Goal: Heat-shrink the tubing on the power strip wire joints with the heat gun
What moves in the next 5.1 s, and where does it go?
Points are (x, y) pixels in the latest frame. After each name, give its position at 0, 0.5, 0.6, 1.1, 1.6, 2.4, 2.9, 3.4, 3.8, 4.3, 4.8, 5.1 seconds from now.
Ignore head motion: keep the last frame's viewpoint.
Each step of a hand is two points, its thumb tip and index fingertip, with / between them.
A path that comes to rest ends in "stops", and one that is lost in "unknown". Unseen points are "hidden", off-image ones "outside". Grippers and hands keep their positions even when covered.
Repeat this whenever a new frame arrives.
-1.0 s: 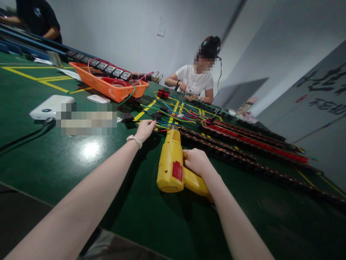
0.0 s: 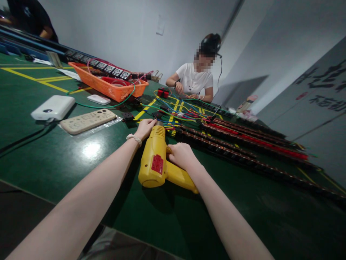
yellow heat gun: (155, 160) (171, 162) (174, 164) (174, 164) (163, 160) (173, 164) (177, 166) (170, 166) (163, 157) (162, 155) (174, 159) (177, 160)
right hand: (169, 152)/(170, 152) (183, 156)/(183, 156) (185, 157)/(185, 157) (187, 157)/(186, 158) (176, 154)/(176, 154) (184, 157)/(184, 158) (186, 156)/(182, 147) (172, 142)/(176, 132) (166, 134)/(169, 126) (166, 135)/(169, 125) (177, 138)/(179, 129) (180, 139)/(184, 131)

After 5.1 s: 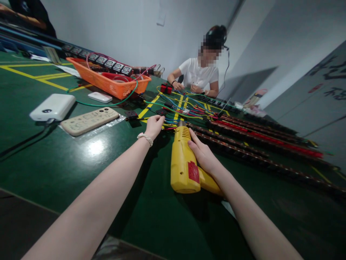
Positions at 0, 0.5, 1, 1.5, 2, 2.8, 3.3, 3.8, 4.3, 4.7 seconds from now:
yellow heat gun: (185, 162) (169, 159) (169, 161) (185, 163) (184, 162) (167, 160) (178, 163) (184, 164) (169, 161) (171, 163)
right hand: (189, 140)/(192, 130) (175, 137)/(177, 127) (175, 139)/(178, 129) (190, 140)/(190, 129) (189, 140)/(191, 130) (172, 137)/(175, 127) (185, 140)/(187, 130) (189, 141)/(191, 131) (175, 139)/(177, 128) (177, 139)/(179, 129)

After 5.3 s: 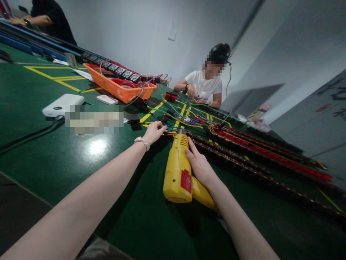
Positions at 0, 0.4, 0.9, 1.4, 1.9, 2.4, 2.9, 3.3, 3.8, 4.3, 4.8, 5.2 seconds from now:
yellow heat gun: (180, 171) (177, 170) (166, 165) (165, 166) (172, 167) (177, 169) (174, 167) (163, 165) (162, 165) (174, 169) (174, 168) (165, 165)
right hand: (187, 149)/(190, 138) (184, 147)/(188, 137) (173, 143)/(177, 135) (172, 144)/(176, 134) (180, 145)/(183, 135) (183, 146)/(187, 136) (182, 145)/(187, 136) (170, 142)/(175, 134) (170, 143)/(175, 134) (183, 146)/(187, 136) (183, 144)/(188, 136) (173, 142)/(178, 134)

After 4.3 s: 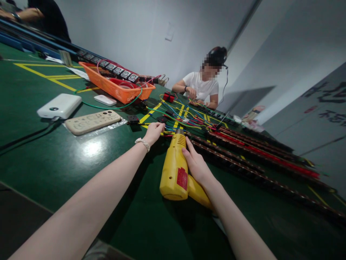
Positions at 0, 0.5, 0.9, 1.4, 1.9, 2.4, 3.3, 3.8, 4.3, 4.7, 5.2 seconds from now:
yellow heat gun: (176, 170) (176, 169) (166, 167) (163, 167) (168, 168) (183, 173) (166, 167) (171, 182) (198, 209) (198, 199) (193, 191)
left hand: (165, 124)/(163, 131) (164, 125)/(162, 132) (164, 125)/(162, 132) (164, 125)/(162, 132) (164, 126)/(162, 133) (164, 125)/(162, 132) (164, 125)/(163, 131) (165, 127)/(161, 134) (168, 130)/(161, 135) (163, 121)/(159, 121) (167, 121)/(165, 117)
right hand: (184, 147)/(187, 138) (184, 146)/(189, 137) (174, 144)/(179, 135) (172, 145)/(176, 134) (177, 146)/(181, 137) (191, 150)/(196, 141) (174, 144)/(179, 136) (179, 154)/(181, 144) (204, 183)/(200, 169) (204, 186)/(200, 169) (201, 188)/(198, 174)

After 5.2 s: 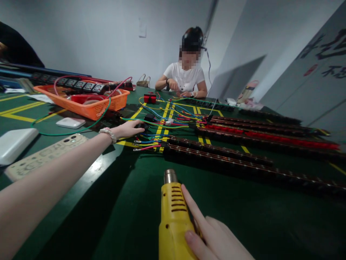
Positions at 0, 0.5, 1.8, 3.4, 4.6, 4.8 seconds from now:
yellow heat gun: (177, 227) (178, 227) outside (175, 238) outside outside
black socket module with short green wire: (141, 127) (136, 119) (126, 170) (128, 168) (124, 164) (122, 162)
left hand: (145, 130)/(144, 124) (139, 125)/(139, 112) (131, 179)/(135, 161) (131, 180)/(131, 157) (128, 169)/(130, 156) (127, 167)/(127, 156)
right hand: (184, 227)/(186, 192) (184, 226)/(187, 192) (147, 224)/(159, 187) (168, 195)/(173, 170) (132, 242)/(143, 189) (134, 236)/(142, 189)

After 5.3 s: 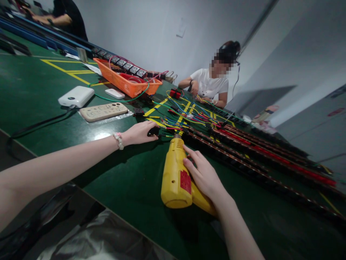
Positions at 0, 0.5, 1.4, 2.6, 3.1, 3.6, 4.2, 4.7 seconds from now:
yellow heat gun: (177, 176) (167, 175) (164, 173) (173, 167) (172, 167) (158, 175) (158, 176) (177, 170)
black socket module with short green wire: (154, 132) (152, 129) (151, 129) (147, 125) (151, 127) (153, 128) (150, 127) (150, 126)
left hand: (158, 138)/(158, 128) (156, 134)/(156, 123) (152, 133)/(156, 126) (148, 131)/(154, 123) (156, 131)/(159, 123) (157, 131)/(160, 125) (155, 127)/(156, 126) (153, 125)/(156, 126)
right hand: (186, 158)/(184, 146) (161, 209)/(178, 156) (162, 213)/(169, 156) (166, 194)/(181, 152) (163, 193)/(180, 151) (151, 217)/(163, 154) (152, 217)/(164, 154) (172, 198)/(183, 152)

